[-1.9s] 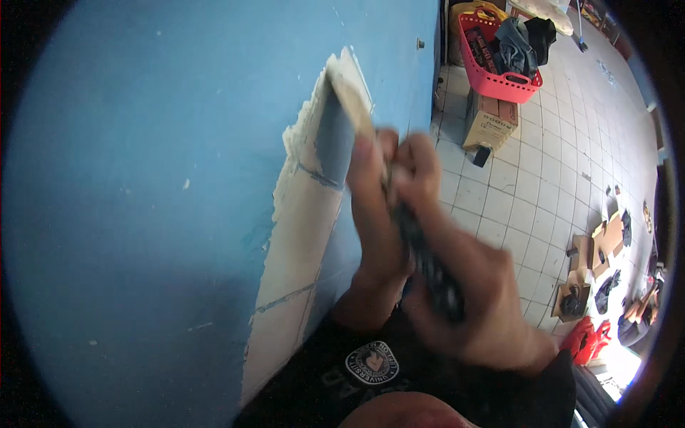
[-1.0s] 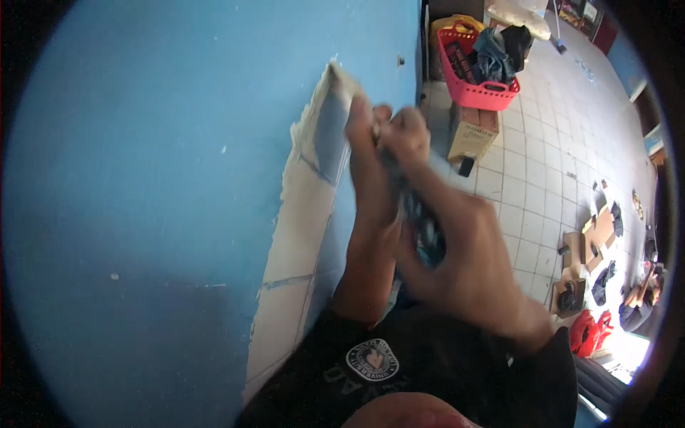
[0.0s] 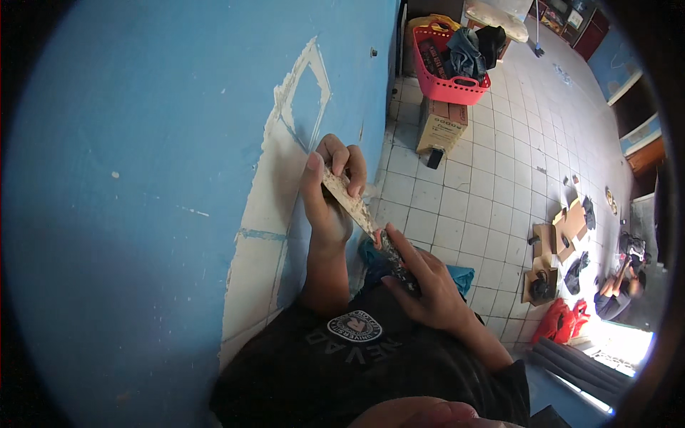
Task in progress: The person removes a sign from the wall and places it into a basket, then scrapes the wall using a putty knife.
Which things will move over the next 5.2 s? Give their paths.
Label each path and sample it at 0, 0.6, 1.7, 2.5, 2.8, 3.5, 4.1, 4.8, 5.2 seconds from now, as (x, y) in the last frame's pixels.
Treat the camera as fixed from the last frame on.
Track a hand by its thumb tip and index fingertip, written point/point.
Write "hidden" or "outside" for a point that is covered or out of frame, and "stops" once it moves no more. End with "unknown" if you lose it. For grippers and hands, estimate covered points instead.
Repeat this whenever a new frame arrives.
putty knife with black and orange handle: (372, 230) (394, 234) (355, 217) (369, 195) (359, 194) (354, 139) (348, 129) (355, 110) (357, 125)
left hand: (301, 151)/(334, 175) (355, 184)/(379, 145) (276, 164)/(314, 151) (306, 151)/(327, 140) (292, 155)/(307, 131) (298, 96)/(346, 83) (324, 73)/(347, 90) (326, 67)/(353, 83) (324, 73)/(344, 91)
right hand: (389, 284)/(392, 224) (403, 287)/(419, 226) (386, 264)/(380, 211) (404, 234)/(393, 196) (398, 232)/(387, 188) (377, 204)/(379, 137) (365, 192)/(367, 115) (396, 186)/(371, 104) (402, 186)/(373, 104)

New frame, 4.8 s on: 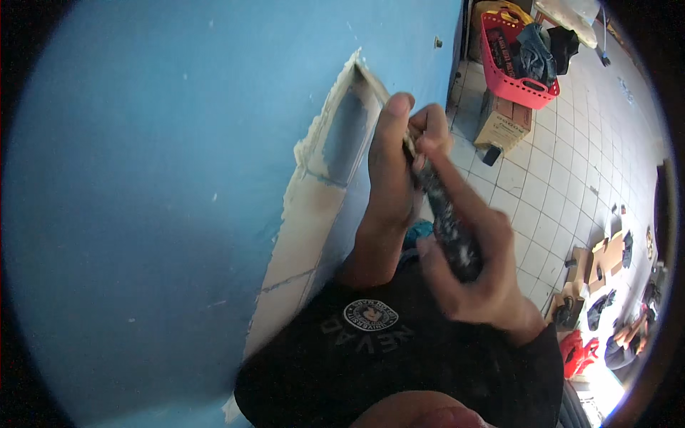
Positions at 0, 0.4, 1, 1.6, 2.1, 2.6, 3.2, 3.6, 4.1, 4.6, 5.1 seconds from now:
putty knife with black and orange handle: (417, 163) (417, 180) (421, 173) (420, 180) (411, 182) (412, 189) (400, 187) (406, 157) (421, 175) (414, 170) (401, 194)
left hand: (391, 101)/(420, 121) (387, 105)/(409, 128) (389, 105)/(411, 113) (379, 107)/(409, 115) (371, 115)/(415, 117) (369, 114)/(409, 120) (348, 108)/(406, 113) (369, 83)/(409, 99) (399, 117)/(411, 126) (381, 128)/(394, 126) (367, 159)/(380, 148)
right hand: (442, 255)/(436, 158) (447, 256)/(438, 158) (450, 253)/(437, 158) (451, 251)/(441, 156) (439, 260)/(435, 162) (422, 269)/(427, 170) (419, 255)/(416, 161) (419, 242)/(424, 142) (434, 232)/(442, 165) (519, 213)/(515, 172) (549, 397)/(542, 421)

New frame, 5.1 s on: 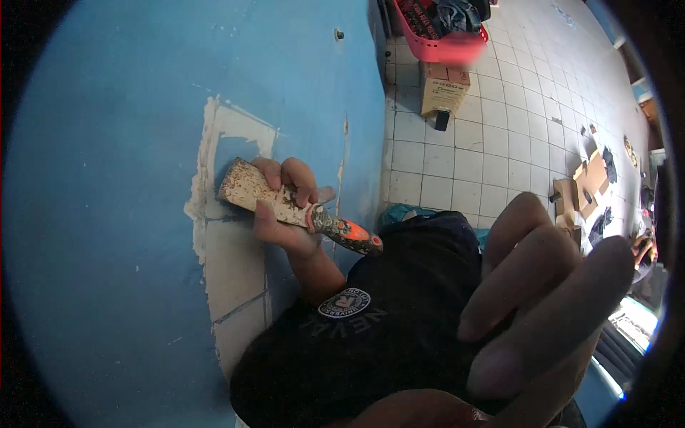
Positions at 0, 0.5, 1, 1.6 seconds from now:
putty knife with black and orange handle: (307, 217) (319, 213) (355, 198) (399, 112)
left hand: (257, 201)/(278, 177) (281, 198)/(293, 174) (313, 187)/(327, 157) (350, 94)/(357, 81)
right hand: (496, 411)/outside (444, 228)/(434, 219) (397, 220)/(384, 191) (453, 128)/(433, 121)

